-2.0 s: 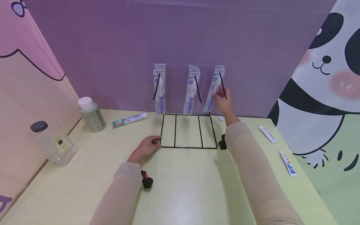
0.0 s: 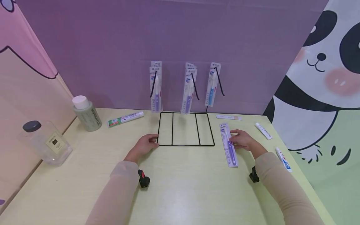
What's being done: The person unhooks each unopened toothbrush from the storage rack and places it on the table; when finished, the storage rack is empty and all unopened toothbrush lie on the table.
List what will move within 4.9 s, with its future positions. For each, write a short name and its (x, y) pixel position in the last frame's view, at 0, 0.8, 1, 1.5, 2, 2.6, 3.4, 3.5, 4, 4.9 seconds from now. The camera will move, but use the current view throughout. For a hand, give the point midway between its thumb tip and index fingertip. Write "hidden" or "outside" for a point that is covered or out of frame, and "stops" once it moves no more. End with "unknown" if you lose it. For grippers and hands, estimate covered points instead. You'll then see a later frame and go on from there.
packaged blue toothbrush: (213, 85) (213, 85) (211, 85) (213, 86) (229, 94) (244, 144) (240, 135) stops
right hand: (223, 135) (214, 94) (209, 86) (211, 84) (229, 88) (239, 132) (227, 127) (217, 121) (190, 96) (189, 93)

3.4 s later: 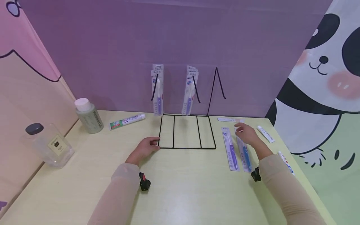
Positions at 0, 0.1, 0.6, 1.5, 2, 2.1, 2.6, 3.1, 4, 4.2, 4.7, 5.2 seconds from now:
packaged purple toothbrush: (190, 94) (190, 94) (190, 94) (193, 97) (202, 114) (206, 125) (218, 175) (220, 182) stops
right hand: (228, 129) (218, 123) (192, 98) (190, 95) (201, 108) (204, 116) (213, 158) (215, 166) (191, 98) (187, 95) (187, 91) (190, 89)

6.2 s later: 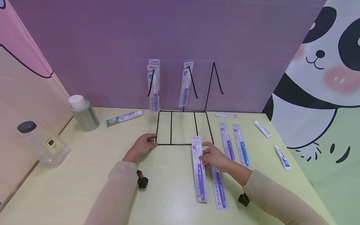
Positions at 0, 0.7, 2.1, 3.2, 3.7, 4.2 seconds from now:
packaged purple toothbrush: (199, 169) (202, 179) stops
packaged purple toothbrush: (186, 84) (186, 84) (188, 86) (186, 173) (187, 179) (186, 181)
right hand: (194, 149) (199, 148) (187, 81) (182, 152) (183, 159) (189, 150)

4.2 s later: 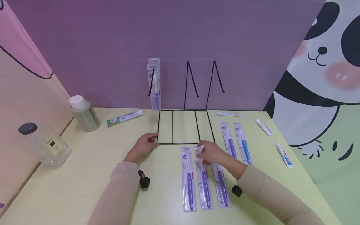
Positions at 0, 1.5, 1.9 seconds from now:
left hand: (154, 138) (146, 92) (147, 91)
right hand: (191, 149) (204, 135) (204, 135)

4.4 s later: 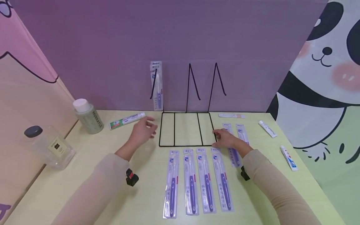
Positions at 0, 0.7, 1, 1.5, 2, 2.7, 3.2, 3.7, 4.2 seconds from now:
packaged purple toothbrush: (157, 88) (157, 87) (160, 88) (165, 94) (152, 135) (151, 150) (152, 153) stops
left hand: (152, 123) (149, 91) (151, 93) (156, 96) (145, 129) (143, 143) (145, 110) (148, 90) (152, 86)

